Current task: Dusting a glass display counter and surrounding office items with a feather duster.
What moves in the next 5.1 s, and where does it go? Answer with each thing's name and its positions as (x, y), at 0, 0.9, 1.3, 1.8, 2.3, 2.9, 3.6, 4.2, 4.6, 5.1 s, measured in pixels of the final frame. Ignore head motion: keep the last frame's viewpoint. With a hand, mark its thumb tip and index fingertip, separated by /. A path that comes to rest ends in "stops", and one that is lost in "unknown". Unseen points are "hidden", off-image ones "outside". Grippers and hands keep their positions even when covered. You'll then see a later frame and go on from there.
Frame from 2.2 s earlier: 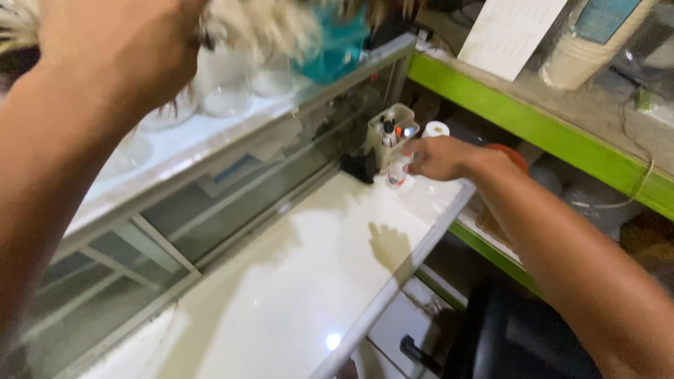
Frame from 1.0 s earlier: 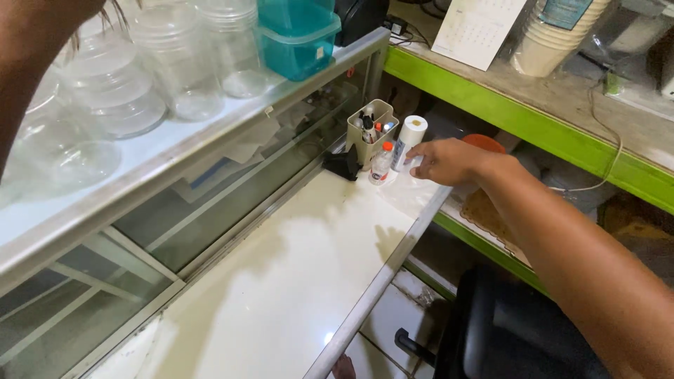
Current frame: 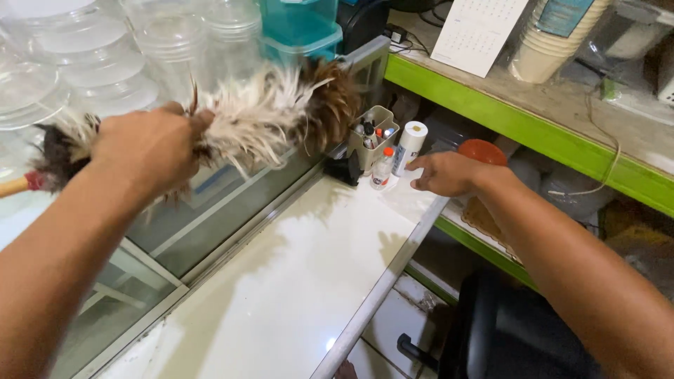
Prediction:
feather duster: (216, 126) (284, 80) (310, 89) (324, 82) (312, 101) (411, 112) (443, 92) (455, 26) (450, 26) (415, 14)
left hand: (192, 140)/(208, 107) (263, 116)/(273, 70) (298, 103)/(302, 82) (312, 99)/(315, 75) (302, 127)/(301, 102) (404, 118)/(377, 117) (276, 128)/(282, 107) (285, 109)/(282, 86) (293, 101)/(284, 93) (291, 106)/(277, 102)
right hand: (412, 185)/(412, 177) (396, 205)/(389, 182) (404, 212)/(393, 202) (402, 197)/(389, 188) (396, 201)/(385, 191) (413, 147)/(414, 120) (466, 127)/(452, 96) (482, 64)/(465, 18) (468, 25)/(461, 23) (454, 30)/(423, 11)

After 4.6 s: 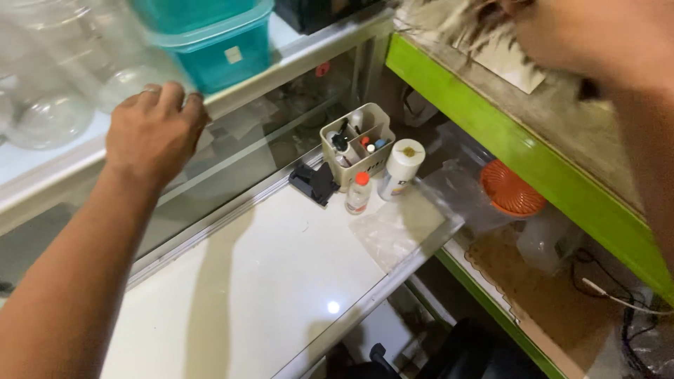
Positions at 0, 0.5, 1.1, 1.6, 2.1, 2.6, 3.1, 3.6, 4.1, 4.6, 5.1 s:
feather duster: (479, 19) outside outside (391, 59) (422, 56) (389, 111) (377, 127) (324, 314) (301, 345) (338, 318) (348, 308)
left hand: (207, 116)/(191, 104) (202, 125)/(176, 120) (197, 116)/(185, 113) (187, 121)/(180, 110) (182, 122)/(175, 99) (187, 137)/(183, 114) (187, 166)/(183, 144) (206, 272)/(212, 255) (174, 341)/(173, 309) (170, 342)/(165, 310) (165, 342)/(161, 309)
right hand: (512, 22)/(501, 14) (471, 37)/outside (487, 40)/outside (426, 103)/(391, 53) (448, 115)/(445, 54) (420, 159)/(411, 103) (394, 198)/(400, 131) (350, 378)/(349, 318) outside/(332, 340) (339, 361)/(359, 325) (356, 358)/(359, 319)

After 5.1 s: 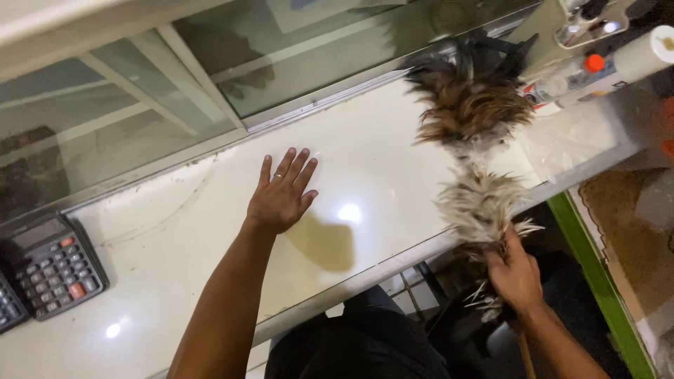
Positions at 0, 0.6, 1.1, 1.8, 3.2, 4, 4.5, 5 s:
feather duster: (487, 213) (432, 215) (417, 238) (383, 237) (341, 261) (413, 280) (396, 281) (379, 276)
left hand: (313, 193)/(311, 161) (261, 215)/(268, 187) (250, 212)/(258, 181) (251, 218)/(257, 182) (251, 215)/(255, 176) (250, 218)/(253, 178) (254, 224)/(253, 177) (270, 209)/(275, 172)
right hand: (484, 257)/(496, 225) (411, 231)/(445, 207) (392, 251)/(422, 236) (370, 259)/(403, 242) (342, 298)/(355, 269) (388, 299)/(400, 279) (373, 309)/(382, 287) (359, 307)/(370, 300)

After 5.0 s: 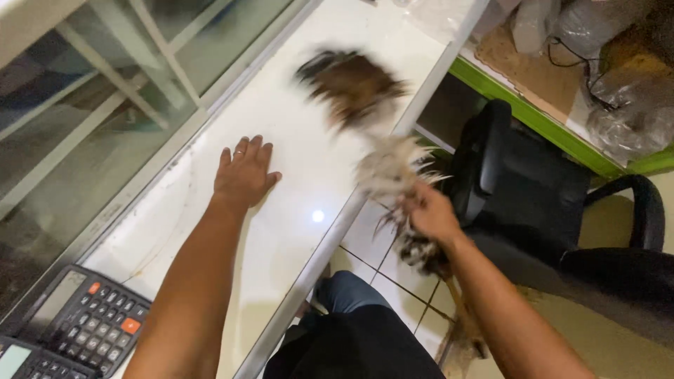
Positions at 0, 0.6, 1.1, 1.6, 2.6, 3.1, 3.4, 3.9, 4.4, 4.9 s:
feather duster: (395, 174) (446, 134) (447, 131) (439, 143) (426, 88) (404, 96) (430, 85) (478, 131) (558, 142) (504, 136)
clear plastic bag: (437, 16) (437, 16) (437, 16) (437, 16) (437, 16) (437, 16) (437, 16) (437, 16) (458, 22) (384, 73)
left hand: (280, 176)/(267, 146) (312, 141)/(294, 112) (318, 140)/(302, 102) (315, 145)/(304, 100) (332, 98)/(323, 81) (327, 68)/(320, 67) (336, 61)/(331, 62) (393, 40)/(392, 37) (433, 55)/(436, 57) (347, 98)/(349, 100)
right hand: (395, 204)/(399, 199) (432, 161)/(432, 157) (441, 161)/(441, 148) (446, 167)/(440, 147) (424, 108)/(426, 100) (423, 111)/(422, 101) (438, 109)/(436, 84) (500, 152)/(484, 124) (570, 163)/(568, 138) (521, 145)/(517, 135)

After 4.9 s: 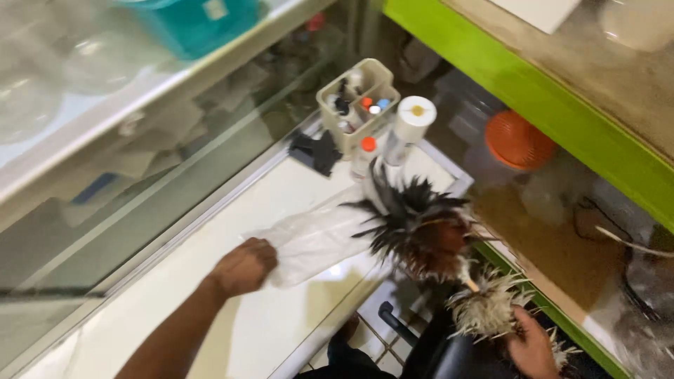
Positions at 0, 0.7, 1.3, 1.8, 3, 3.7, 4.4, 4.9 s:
feather duster: (490, 305) (352, 294) (336, 318) (406, 334) (415, 336) (413, 304) (456, 255) (474, 233)
clear plastic bag: (311, 240) (176, 257) (206, 241) stops
left hand: (261, 264)/(266, 263) (236, 267)/(236, 247) (253, 262)/(243, 228) (253, 261)/(242, 226) (276, 282)/(277, 244) (277, 280)/(279, 241) (323, 260)/(328, 203) (335, 260)/(326, 203)
right hand: (507, 329)/(507, 309) (385, 327)/(380, 288) (357, 354)/(364, 316) (397, 369)/(416, 347) (393, 355)/(416, 335) (410, 331)/(427, 314) (448, 277)/(457, 269) (461, 247)/(467, 242)

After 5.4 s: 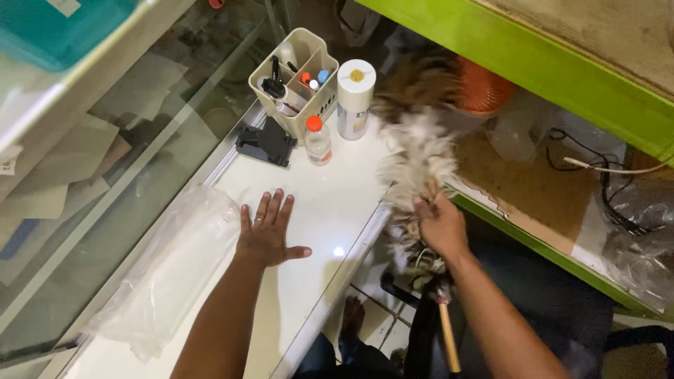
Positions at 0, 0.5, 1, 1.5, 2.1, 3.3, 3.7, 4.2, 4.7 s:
feather duster: (421, 177) (398, 184) (407, 211) (403, 220) (433, 227) (426, 244) (459, 246) (449, 260) (389, 315)
left hand: (312, 255)/(288, 198) (311, 257)/(288, 199) (309, 256)/(286, 198) (311, 254)/(287, 197) (310, 253)/(286, 195) (313, 255)/(288, 197) (316, 257)/(291, 198) (267, 289)/(256, 250) (200, 322)/(185, 289)
right hand: (417, 201)/(422, 197) (407, 197)/(415, 177) (409, 233)/(415, 206) (407, 246)/(410, 215) (434, 249)/(438, 226) (437, 270)/(448, 238) (460, 275)/(471, 249) (441, 295)/(457, 262) (395, 355)/(398, 312)

